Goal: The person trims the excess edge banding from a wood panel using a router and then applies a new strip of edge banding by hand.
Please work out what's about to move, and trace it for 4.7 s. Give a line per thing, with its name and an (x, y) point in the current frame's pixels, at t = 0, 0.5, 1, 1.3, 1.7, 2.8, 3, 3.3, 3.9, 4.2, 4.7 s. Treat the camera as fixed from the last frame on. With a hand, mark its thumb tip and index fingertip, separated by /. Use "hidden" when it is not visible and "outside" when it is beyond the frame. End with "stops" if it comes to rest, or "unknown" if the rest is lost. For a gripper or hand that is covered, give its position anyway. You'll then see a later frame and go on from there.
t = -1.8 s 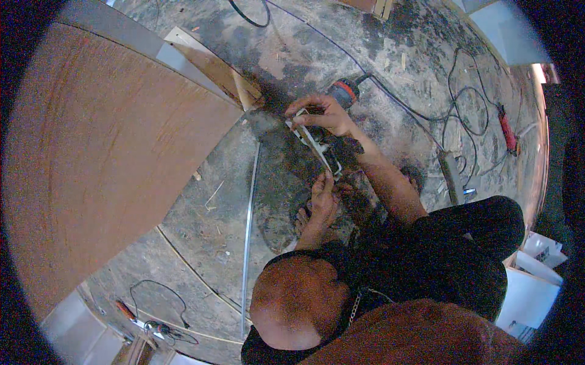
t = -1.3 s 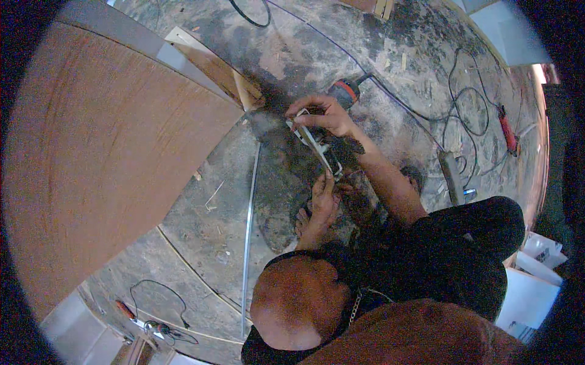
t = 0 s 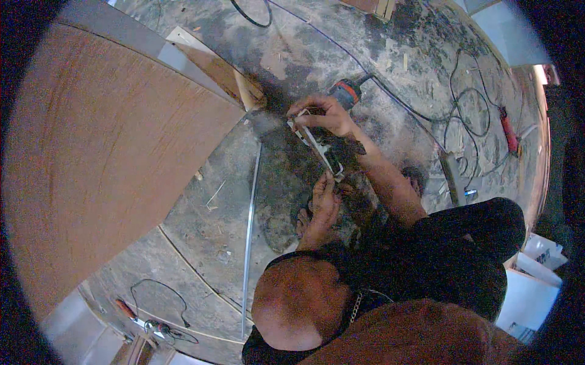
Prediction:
grey trim router with red band: (343, 97) (343, 97) (343, 97) (343, 97) (343, 97) (323, 91) (317, 44) (329, 34) (299, 22) (247, 35) (250, 59)
short edge banding strip: (316, 150) (321, 149) (318, 145) (321, 144) (319, 142) (322, 155) (303, 143) (311, 143) (303, 110) hidden hidden
left hand: (330, 173)/(340, 168) (330, 172)/(339, 165) (330, 171)/(338, 160) (335, 170)/(341, 161) (340, 162)/(333, 158) (315, 179)/(308, 156) (289, 151)/(287, 128) (287, 136)/(284, 122) (280, 105)/(278, 100) (276, 96)/(273, 90) (272, 91)/(268, 87)
right hand: (301, 121)/(294, 113) (301, 121)/(295, 112) (299, 116)/(293, 109) (304, 116)/(297, 109) (301, 117)/(295, 109) (329, 69)/(317, 72) (318, 32)/(305, 36) (322, 30)/(311, 33) (300, 34)/(292, 23) (247, 56)/(241, 39) (246, 76)/(247, 58)

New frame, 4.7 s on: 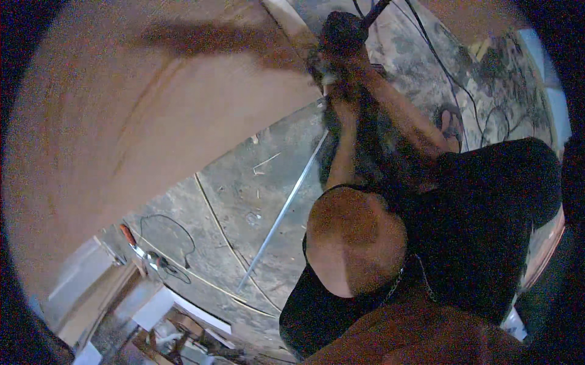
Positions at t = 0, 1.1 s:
grey trim router with red band: (338, 46) (314, 54)

